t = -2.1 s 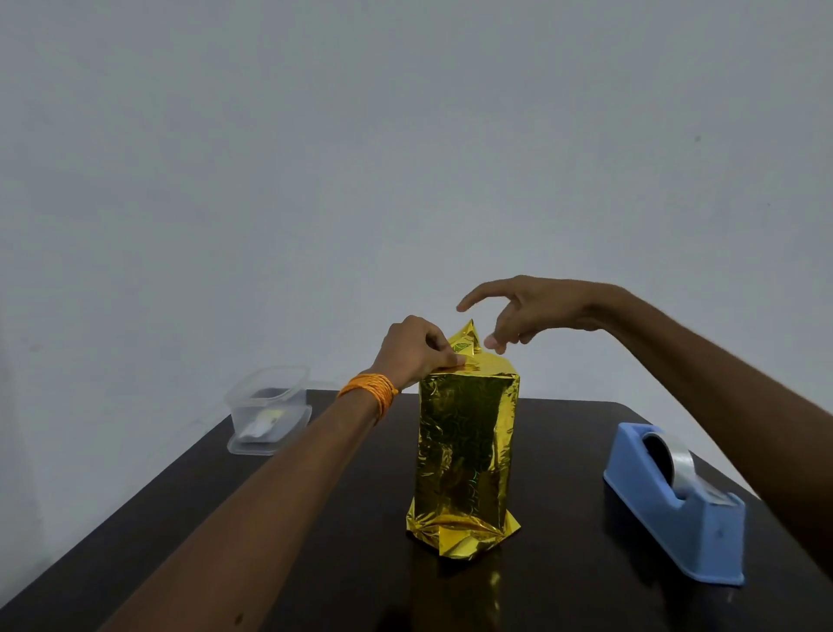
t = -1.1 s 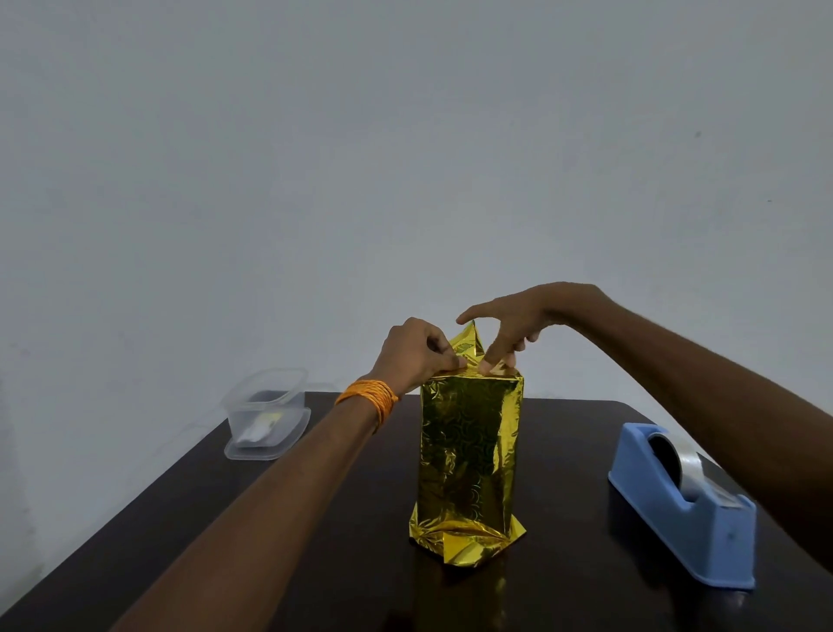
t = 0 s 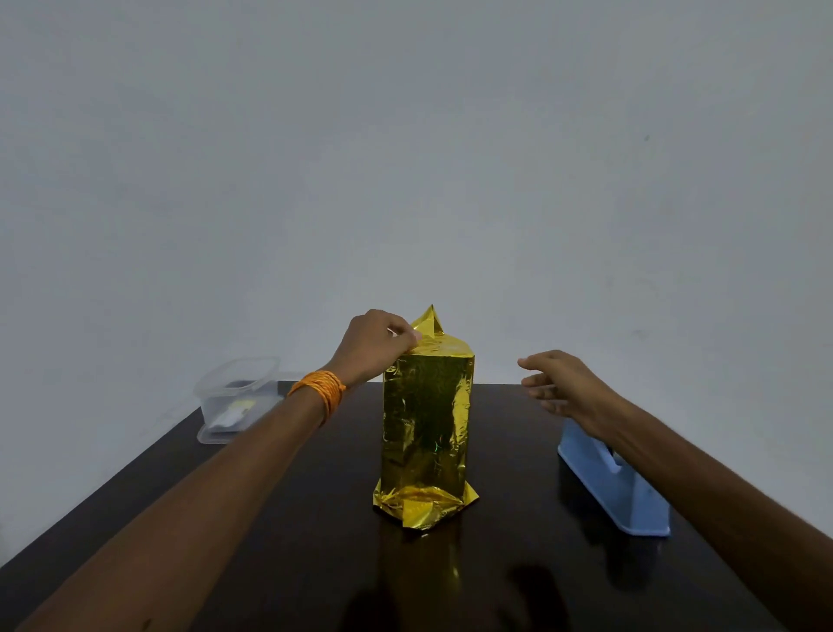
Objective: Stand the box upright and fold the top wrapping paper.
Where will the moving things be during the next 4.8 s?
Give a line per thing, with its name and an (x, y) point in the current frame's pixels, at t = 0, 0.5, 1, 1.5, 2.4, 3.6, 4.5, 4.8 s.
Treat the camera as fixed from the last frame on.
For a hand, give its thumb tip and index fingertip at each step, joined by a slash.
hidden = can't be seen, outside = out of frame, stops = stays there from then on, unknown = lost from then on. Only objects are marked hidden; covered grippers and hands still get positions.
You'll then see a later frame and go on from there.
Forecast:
piece of clear tape: hidden hidden hidden hidden (652, 446) (407, 324) hidden hidden
left hand: (418, 332)/(417, 342) (554, 350)/(563, 350) (646, 492)/(614, 480) (644, 487)/(615, 466) (619, 423)/(619, 441) (408, 315)/(401, 314) (416, 346)/(389, 324) (391, 337)/(385, 334)
right hand: (520, 362)/(522, 367) (652, 415)/(655, 425) (640, 455)/(657, 465) (649, 452)/(656, 458) (677, 441)/(657, 463) (446, 338)/(461, 333) (444, 346)/(451, 346) (443, 347)/(449, 344)

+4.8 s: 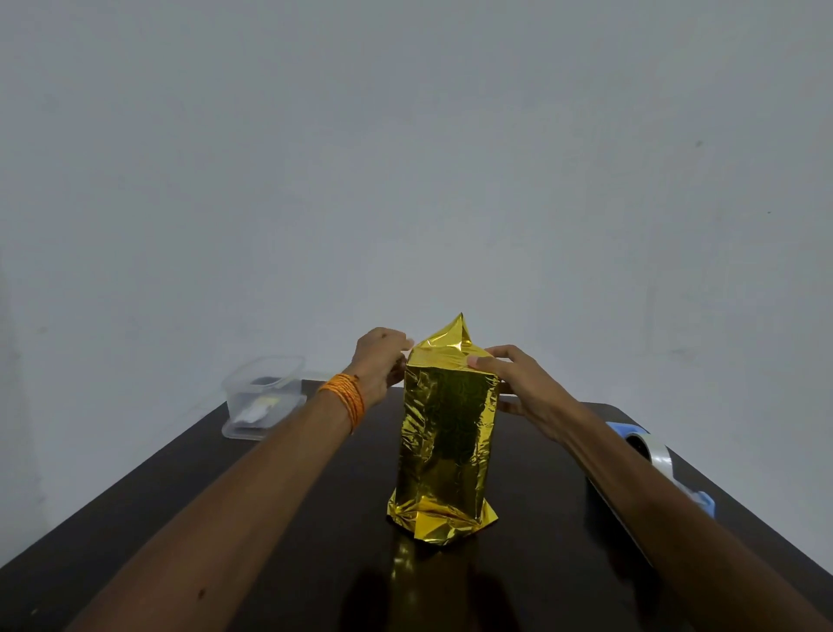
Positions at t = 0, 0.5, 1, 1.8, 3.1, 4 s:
left hand: (416, 344)/(410, 341) (427, 345)/(425, 357) (402, 341)/(407, 364) (431, 371)/(431, 356) (445, 340)/(440, 330) (436, 356)/(434, 339)
right hand: (470, 358)/(475, 355) (470, 356)/(478, 356) (429, 373)/(444, 356) (466, 382)/(466, 366) (462, 332)/(463, 343) (453, 360)/(452, 350)

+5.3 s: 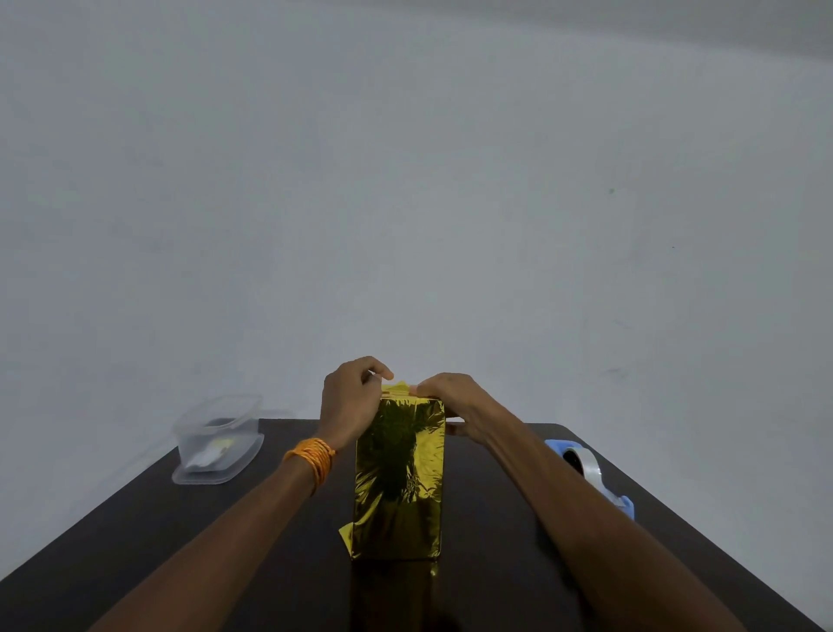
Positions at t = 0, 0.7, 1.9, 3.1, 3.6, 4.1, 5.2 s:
left hand: (373, 376)/(391, 378) (423, 415)/(407, 397) (450, 430)/(418, 395) (449, 432)/(414, 395) (445, 434)/(411, 397) stops
right hand: (404, 390)/(414, 392) (409, 389)/(416, 395) (420, 396)/(422, 399) (455, 391)/(457, 403) (563, 440)/(566, 448) (592, 481)/(610, 496) (597, 490)/(605, 497)

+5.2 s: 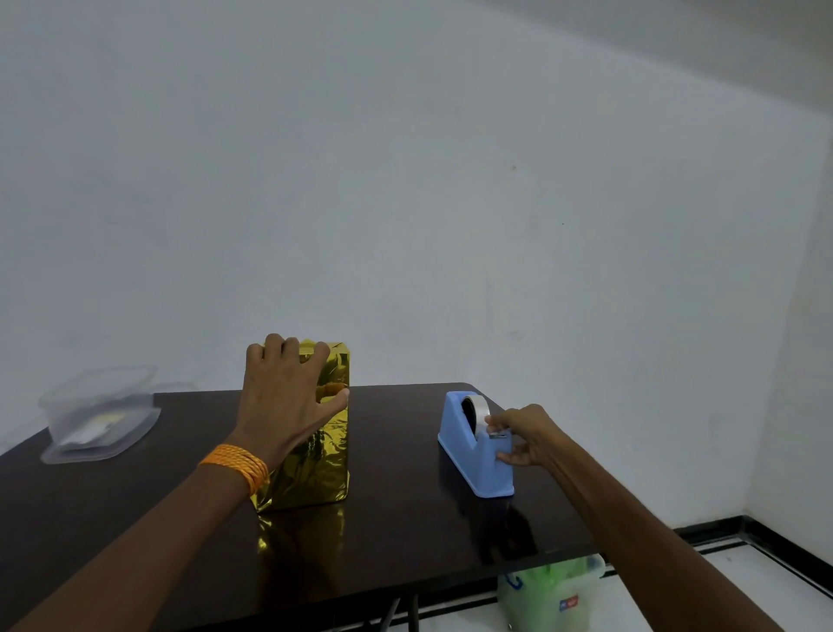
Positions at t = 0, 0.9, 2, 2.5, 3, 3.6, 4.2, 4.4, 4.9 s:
piece of clear tape: hidden hidden hidden hidden (500, 460) (428, 422) (329, 319) (319, 322) (302, 335)
left hand: (346, 388)/(313, 358) (343, 390)/(312, 356) (342, 393)/(312, 356) (341, 394)/(311, 355) (340, 393)/(312, 355) (345, 378)/(315, 341) (346, 395)/(319, 341) (345, 395)/(320, 336) (345, 405)/(320, 340)
right hand: (485, 426)/(492, 432) (492, 419)/(500, 422) (495, 431)/(495, 435) (492, 449)/(495, 459) (503, 469)/(522, 484) (428, 418)/(425, 421) (333, 320)/(320, 291) (320, 319)/(303, 289) (300, 334)/(281, 306)

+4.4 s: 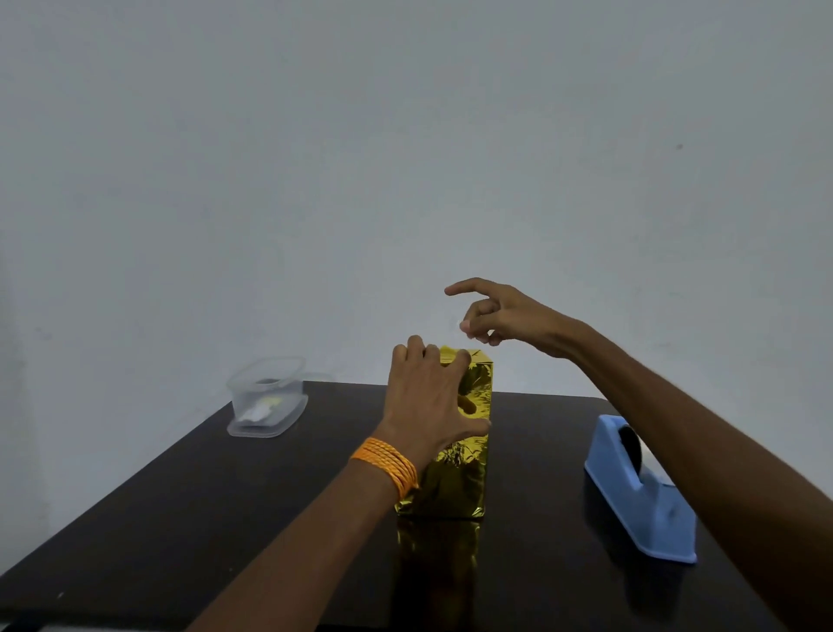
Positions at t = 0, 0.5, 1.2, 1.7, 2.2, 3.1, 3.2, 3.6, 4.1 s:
piece of clear tape: (463, 330) (442, 341) hidden hidden hidden hidden hidden hidden hidden
left hand: (491, 410)/(463, 344) (490, 420)/(464, 348) (479, 430)/(460, 350) (479, 433)/(462, 344) (493, 421)/(463, 334) (441, 339)/(432, 338) (449, 342)/(434, 342) (419, 339)/(425, 341) (425, 394)/(410, 381)
right hand: (466, 326)/(448, 295) (441, 340)/(422, 310) (437, 350)/(435, 316) (452, 351)/(456, 353) (462, 360)/(465, 366) (459, 361)/(465, 364) (461, 362)/(466, 366) (459, 361)/(465, 366) (493, 348)/(475, 364)

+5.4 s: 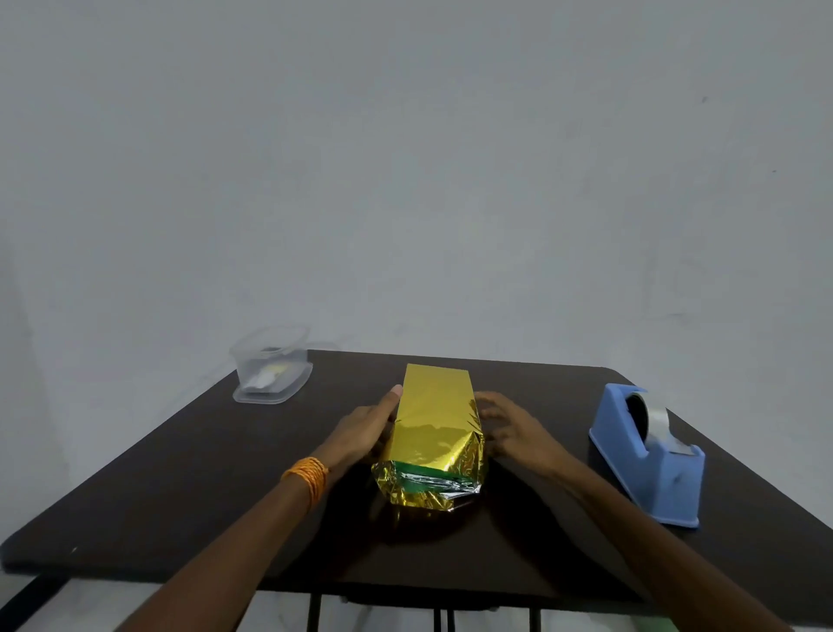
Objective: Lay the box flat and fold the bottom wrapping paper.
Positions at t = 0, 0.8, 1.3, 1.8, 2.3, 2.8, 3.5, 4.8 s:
box wrapped in gold foil: (435, 430) (449, 394) stops
left hand: (399, 381)/(409, 422) (387, 287)/(405, 330) (447, 319)/(442, 270) (457, 257)/(438, 268) (472, 342)/(463, 309) (474, 322)/(453, 310) stops
right hand: (489, 449)/(472, 405) (472, 336)/(472, 348) (476, 350)/(480, 341) (482, 352)/(483, 339) (496, 295)/(508, 304) (513, 243)/(508, 250) (505, 306)/(491, 297) (502, 248)/(511, 256)

